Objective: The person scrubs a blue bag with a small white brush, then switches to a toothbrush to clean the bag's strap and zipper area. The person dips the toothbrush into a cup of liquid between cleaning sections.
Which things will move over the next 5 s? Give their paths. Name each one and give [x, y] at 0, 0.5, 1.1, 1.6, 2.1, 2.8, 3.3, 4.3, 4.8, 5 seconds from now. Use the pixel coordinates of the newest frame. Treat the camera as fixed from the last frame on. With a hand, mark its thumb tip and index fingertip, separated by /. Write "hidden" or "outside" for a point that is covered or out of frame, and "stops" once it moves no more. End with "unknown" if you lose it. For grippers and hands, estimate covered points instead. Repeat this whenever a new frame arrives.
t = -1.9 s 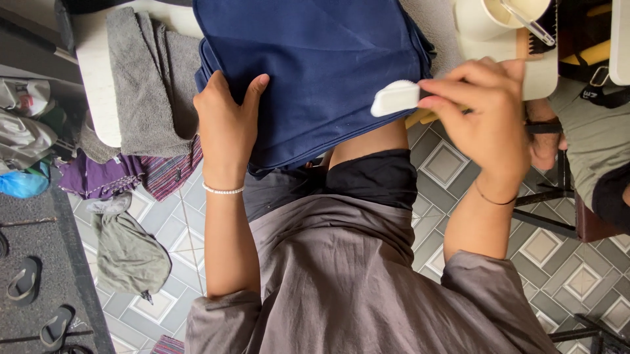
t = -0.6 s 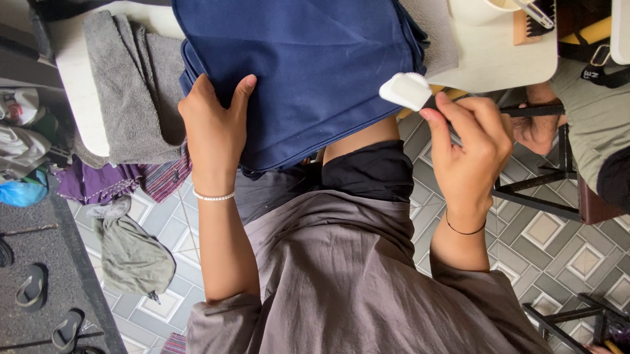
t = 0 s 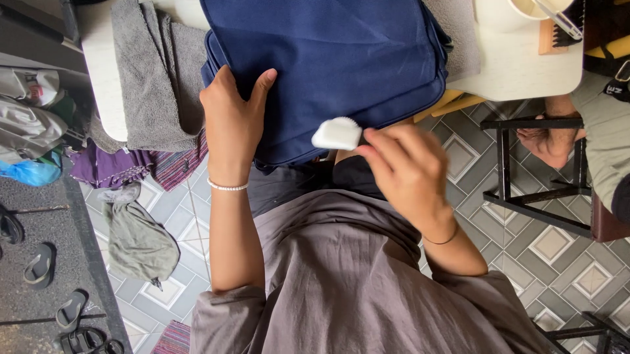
small white brush with black handle: [343, 135] [299, 160] [408, 105] [473, 87] [455, 93] [389, 120] [387, 120] [349, 129] [357, 131] [355, 127]
left hand: [274, 71]/[236, 100] [273, 71]/[236, 100] [269, 69]/[243, 97] [268, 66]/[242, 95] [269, 68]/[241, 95] [376, 134]/[378, 106] [315, 123]/[310, 145] [361, 144]/[359, 123] [372, 148]/[372, 134] [369, 143]/[368, 130]
right hand: [358, 145]/[368, 133] [314, 164]/[321, 153] [420, 117]/[433, 111] [484, 116]/[466, 119] [469, 115]/[444, 119] [407, 134]/[398, 156] [410, 128]/[394, 153] [387, 120]/[383, 123] [377, 119]/[380, 117] [372, 127]/[374, 125]

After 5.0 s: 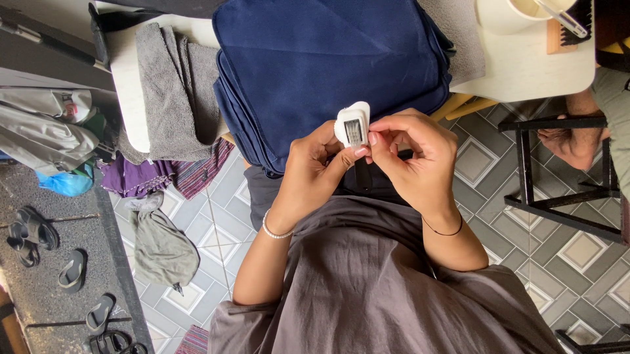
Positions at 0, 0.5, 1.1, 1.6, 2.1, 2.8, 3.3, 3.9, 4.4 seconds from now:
small white brush with black handle: [354, 131] [355, 133] [363, 141] [416, 120] [404, 110] [457, 81] [445, 94] [475, 92] [493, 83]
left hand: [368, 146]/[368, 133] [375, 150]/[375, 140] [378, 162]/[364, 164] [357, 127]/[344, 102] [350, 114]/[350, 110] [353, 120]/[348, 112] [347, 134]/[347, 126] [348, 106]/[342, 112] [345, 147]/[316, 117]
right hand: [370, 130]/[372, 128] [370, 139]/[369, 132] [364, 172]/[352, 176] [431, 132]/[435, 113] [420, 114]/[418, 108] [474, 98]/[478, 81] [460, 108]/[464, 89] [411, 110]/[431, 113] [405, 96]/[439, 103]

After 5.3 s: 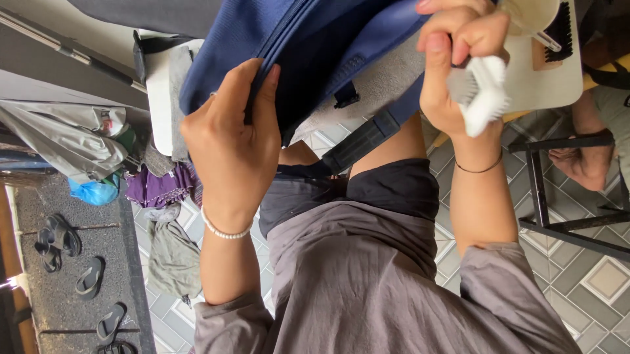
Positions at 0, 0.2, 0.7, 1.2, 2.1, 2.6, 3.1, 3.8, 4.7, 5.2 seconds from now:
navy blue bag with strap: [300, 44] [312, 37] [315, 25] [316, 26] [311, 11] [308, 5] [304, 4] [310, 23] [311, 22] [296, 31]
small white brush with black handle: [480, 90] [470, 78] [482, 49] [419, 18] [349, 3] outside [303, 52] hidden outside [435, 19]
left hand: [269, 74]/[263, 70] [279, 57]/[270, 51] [310, 64]/[297, 43] [274, 57]/[283, 41] [267, 55]/[270, 29] [246, 51]/[264, 30] [238, 52]/[253, 17] [236, 48]/[220, 22] [243, 65]/[199, 35] [352, 108]/[325, 70]
right hand: [439, 32]/[465, 54] [441, 27]/[456, 43] [456, 33]/[454, 40] [415, 53]/[437, 14] [353, 37]/[367, 5] [359, 32]/outside [332, 67]/[326, 36] unknown

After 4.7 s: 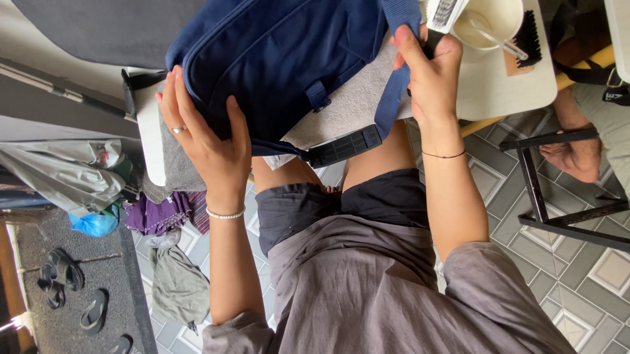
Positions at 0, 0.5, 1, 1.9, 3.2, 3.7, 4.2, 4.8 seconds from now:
navy blue bag with strap: [285, 54] [272, 64] [269, 65] [263, 71] [275, 43] [273, 31] [280, 29] [274, 35]
small white brush with black handle: [442, 17] [404, 41] [383, 53] [373, 68] hidden hidden hidden hidden
clear-handled toothbrush: [497, 39] [497, 39] [497, 39] [497, 39] [497, 39] [492, 41] [481, 33] [498, 7]
left hand: [225, 98]/[180, 75] [333, 129]/[303, 97] [352, 117]/[337, 144] [355, 129]/[357, 121] [328, 105]/[328, 109] [343, 112]/[351, 110] [342, 101]/[355, 99] [331, 101]/[341, 94]
right hand: [400, 27]/[404, 56] [380, 67]/[387, 73] [364, 77]/[373, 85] [349, 96]/[362, 94] unknown

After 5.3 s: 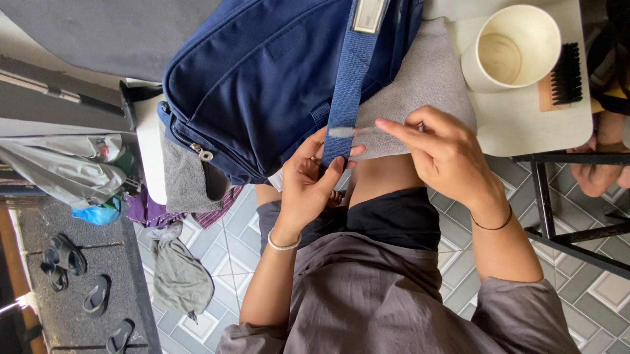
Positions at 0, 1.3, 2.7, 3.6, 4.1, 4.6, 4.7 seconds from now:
clear-handled toothbrush: [372, 130] [373, 113] [367, 134] [364, 117] [369, 98] [377, 72] [369, 97]
left hand: [343, 158]/[341, 127] [341, 169]/[339, 133] [334, 160]/[327, 124] [333, 153]/[330, 125] [336, 148]/[331, 97] [335, 151]/[329, 87] [338, 150]/[334, 86]
right hand: [417, 126]/[381, 120] [411, 124]/[378, 117] [398, 127]/[375, 119] [397, 116]/[373, 106] [404, 100]/[379, 91] [411, 86]/[384, 72] [410, 94]/[382, 85]

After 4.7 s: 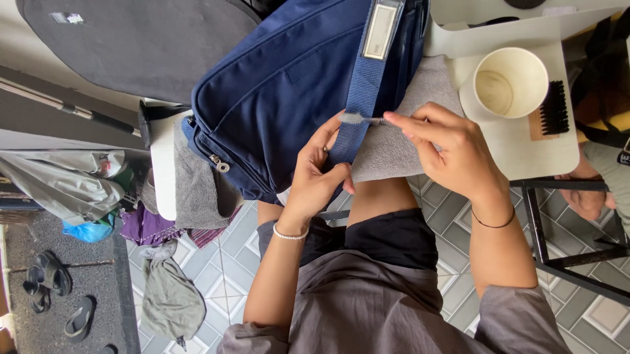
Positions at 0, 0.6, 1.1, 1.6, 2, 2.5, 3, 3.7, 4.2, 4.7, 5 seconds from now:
clear-handled toothbrush: [379, 121] [386, 113] [398, 112] [390, 102] [389, 83] [384, 101] [377, 112] [394, 99] [398, 90] [393, 81] [398, 82]
left hand: [348, 169]/[346, 111] [353, 163]/[350, 113] [364, 136]/[358, 94] [362, 124]/[358, 77] [359, 121]/[353, 76] [366, 131]/[355, 67] [360, 138]/[352, 76] [312, 113]/[347, 76] [341, 113]/[350, 79] [350, 116]/[348, 81] [356, 114]/[356, 78]
right hand: [417, 120]/[392, 111] [414, 126]/[393, 113] [427, 125]/[408, 110] [423, 103]/[402, 89] [420, 92]/[397, 80] [414, 105]/[390, 92] [413, 113]/[388, 101] [421, 120]/[397, 106] [423, 110]/[400, 93] [428, 92]/[407, 76] [422, 98]/[400, 85]

